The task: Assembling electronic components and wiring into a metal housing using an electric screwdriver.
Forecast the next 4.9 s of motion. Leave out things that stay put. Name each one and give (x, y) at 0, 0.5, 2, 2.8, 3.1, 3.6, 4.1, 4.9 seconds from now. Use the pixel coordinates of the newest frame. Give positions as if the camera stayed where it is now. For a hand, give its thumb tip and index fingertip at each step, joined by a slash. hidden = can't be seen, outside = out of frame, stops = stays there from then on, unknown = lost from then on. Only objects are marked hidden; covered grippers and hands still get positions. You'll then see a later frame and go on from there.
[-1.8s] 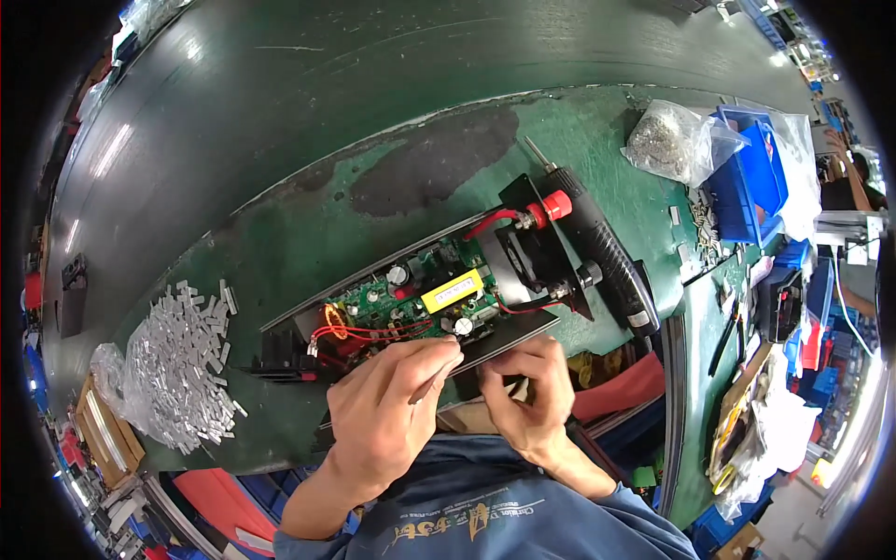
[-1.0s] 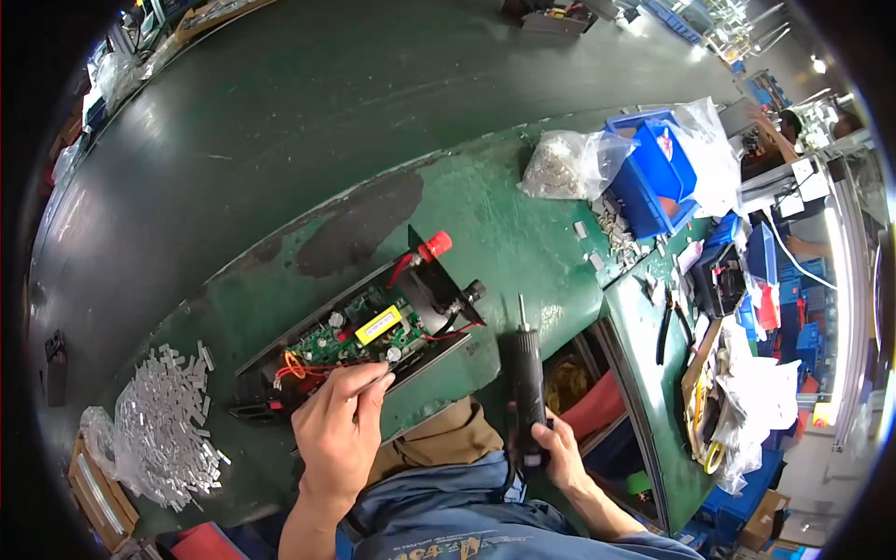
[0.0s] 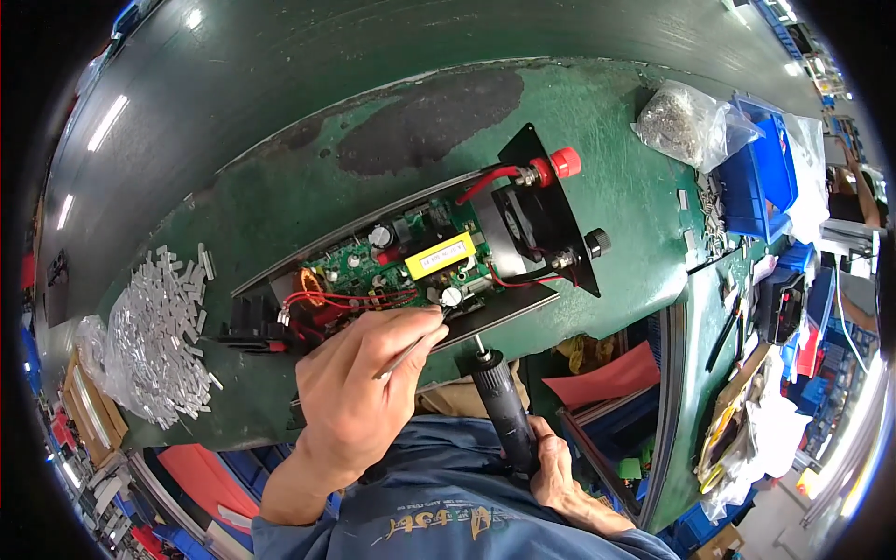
open metal inverter housing with circuit board: (420, 269) (421, 269) (415, 273) (418, 275) (416, 277) (494, 290) (438, 271) (383, 229)
black electric screwdriver: (504, 406) (506, 405) (501, 414) (502, 415) (502, 415) (533, 410) (601, 375) (611, 193)
metal tweezers: (406, 353) (404, 356) (450, 367) (456, 371) (462, 371) hidden hidden hidden
left hand: (433, 334)/(422, 316) (432, 337)/(423, 321) (418, 362)/(432, 322) (419, 362)/(434, 320) (418, 362)/(436, 324) (454, 279)/(434, 257) (419, 184)/(371, 210) (215, 361)/(234, 336)
right hand: (549, 441)/(505, 421) (556, 430)/(504, 424) (525, 452)/(489, 433) (551, 434)/(492, 438) (544, 436)/(490, 435) (586, 437)/(528, 409) (601, 420)/(584, 395) (490, 296)/(469, 255)

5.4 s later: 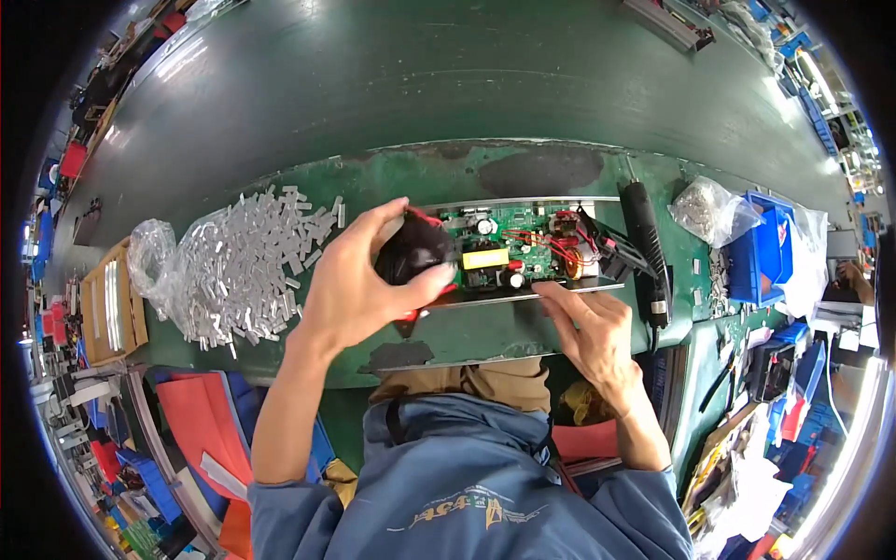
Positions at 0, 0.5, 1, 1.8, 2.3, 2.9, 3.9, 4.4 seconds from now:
open metal inverter housing with circuit board: (507, 255) (487, 268) (504, 258) stops
metal tweezers: hidden hidden hidden (285, 345) (339, 303) (473, 294) (467, 297) (361, 170)
small metal clip: hidden hidden hidden hidden hidden (574, 312) (544, 319) (437, 187)
left hand: (432, 269)/(398, 214) (325, 295)/(328, 271) (321, 283)/(323, 273) (207, 316)/(254, 301) (359, 300)/(346, 273) (486, 304)/(479, 282) (485, 303)/(473, 284) (365, 175)/(363, 166)
right hand: (546, 303)/(539, 286) (666, 295)/(668, 257) (714, 235)/(711, 228) (711, 230)/(712, 228) (719, 228)/(719, 226) (586, 313)/(577, 311) (563, 316)/(551, 306) (641, 306)/(661, 275)

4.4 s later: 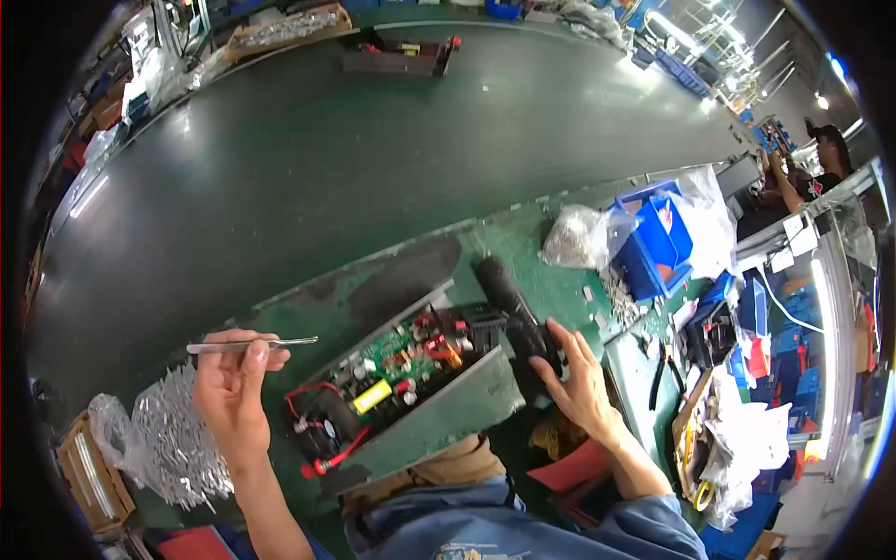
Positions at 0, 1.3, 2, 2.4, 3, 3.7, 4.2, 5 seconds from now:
black electric screwdriver: (517, 314) (517, 314) (517, 314) (517, 314) (541, 368) (461, 492) stops
metal tweezers: (252, 344) (277, 327) (246, 356) (317, 433) (365, 437) (366, 445) stops
open metal inverter housing with circuit board: (399, 55) (412, 93) (493, 201) (488, 210) (488, 235) stops
small metal clip: (315, 339) (325, 318) (311, 352) (383, 419) (388, 416) (386, 414) (385, 414) hidden
left hand: (256, 348)/(253, 339) (284, 332)/(281, 325) (249, 357)/(243, 344) (330, 433)/(321, 423) (371, 432)/(366, 427) (379, 432)/(371, 422) (376, 433)/(371, 422) (381, 436)/(374, 428)
right hand: (543, 358)/(552, 322) (449, 121)/(446, 101) (500, 250)/(508, 232) (519, 262)/(517, 241) (547, 411)/(561, 374) (492, 505)/(472, 492) (493, 501)/(471, 490) (495, 486)/(458, 508)

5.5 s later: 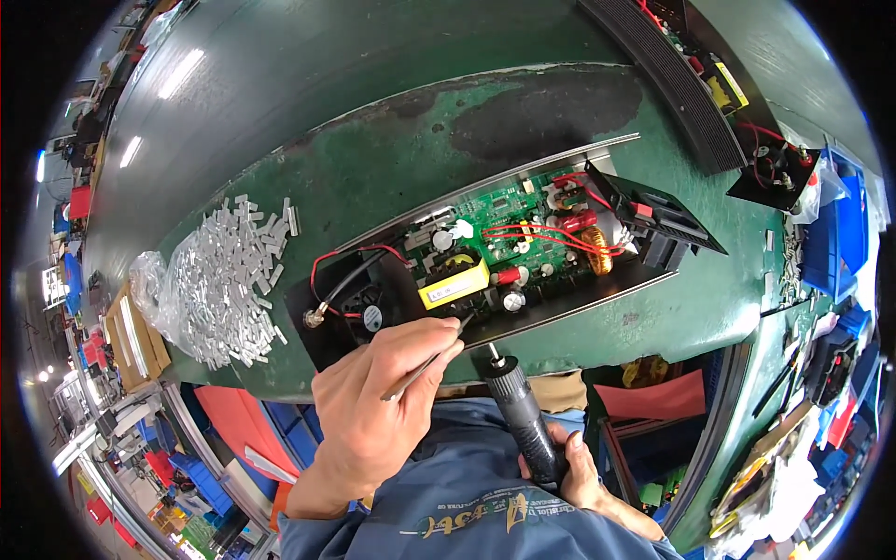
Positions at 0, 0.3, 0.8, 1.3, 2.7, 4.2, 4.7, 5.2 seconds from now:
black electric screwdriver: (525, 420) (528, 424) (526, 422) (530, 424) (531, 426) (706, 256) stops
metal tweezers: (420, 367) (424, 369) (420, 369) (419, 365) (420, 365) hidden hidden (471, 467)
left hand: (450, 348)/(439, 334) (448, 350)/(440, 336) (446, 348)/(437, 336) (449, 345)/(437, 334) (443, 345)/(437, 335) (288, 263)/(275, 247) (217, 276)/(210, 268) (516, 405)/(500, 378)
right hand: (579, 436)/(516, 436) (579, 437)/(520, 438) (574, 438)/(521, 437) (574, 440)/(523, 440) (564, 418)/(490, 452) (701, 329)/(690, 285) (639, 347)/(620, 319) (643, 379)/(540, 322)

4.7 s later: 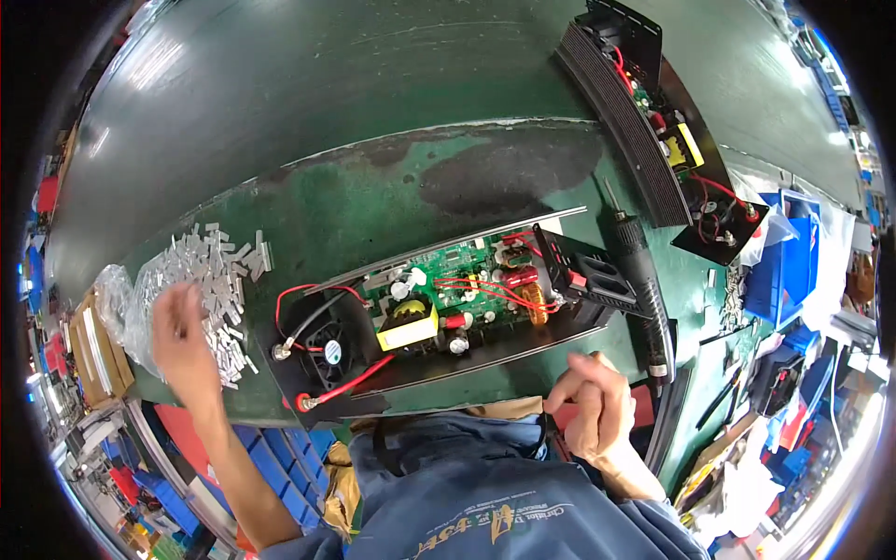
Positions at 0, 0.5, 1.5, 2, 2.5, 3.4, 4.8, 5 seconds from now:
black electric screwdriver: (644, 297) (644, 297) (644, 297) (644, 297) (644, 297) (538, 422) (529, 424) (530, 425)
metal tweezers: hidden (446, 483) (432, 433) (456, 378) (448, 364) (453, 353) (462, 358) (467, 370)
small metal clip: hidden (499, 412) (539, 372) (540, 364) (520, 338) (517, 320) hidden hidden
left hand: (190, 301)/(183, 292) (480, 430)/(468, 410) (422, 421)/(473, 395) (479, 391)/(473, 360) (465, 361)/(461, 348) (476, 342)/(478, 334) (483, 348)/(483, 338) (485, 355)/(486, 343)
right hand: (585, 378)/(568, 355) (587, 409)/(499, 359) (541, 381)/(543, 354) (548, 368)/(542, 348) (683, 370)/(707, 332) (524, 473)/(534, 433) (579, 431)/(502, 435) (547, 460)/(507, 439)

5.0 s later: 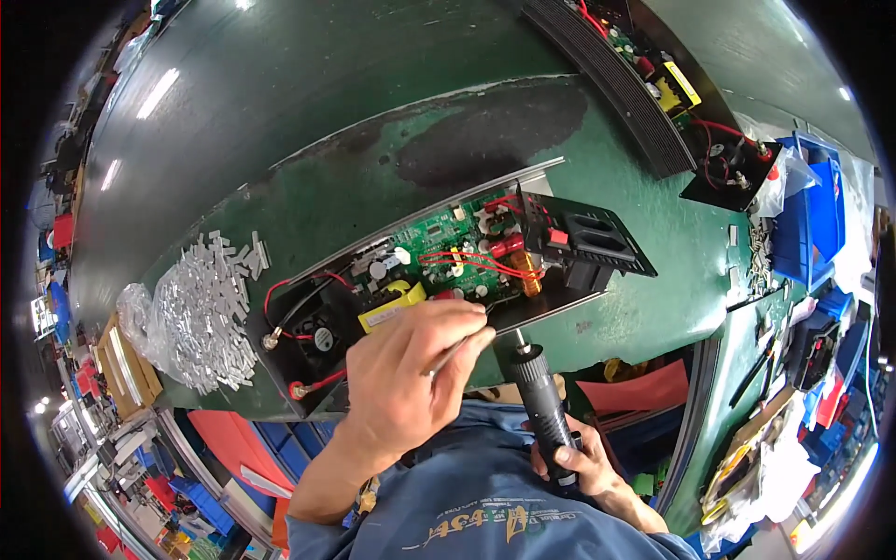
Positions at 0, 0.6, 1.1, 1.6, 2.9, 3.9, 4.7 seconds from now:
open metal inverter housing with circuit board: (431, 276) (438, 280) (435, 282) (425, 281) (401, 282) stops
black electric screwdriver: (543, 410) (540, 418) (535, 418) (623, 392) hidden hidden (669, 317)
metal tweezers: (451, 353) (491, 366) (489, 376) (512, 354) hidden (383, 302) (416, 362)
left hand: (473, 335)/(467, 322) (466, 352)/(482, 310) (462, 355)/(484, 314) (484, 345)/(487, 320) (361, 425)/(329, 380) (446, 346)/(422, 328) (435, 381)/(428, 340)
right hand: (561, 449)/(522, 426) (583, 434)/(524, 432) (574, 424)/(514, 426) (640, 409)/(603, 396) (439, 384)/(425, 339) (552, 288)/(552, 251) (538, 349)/(521, 327)

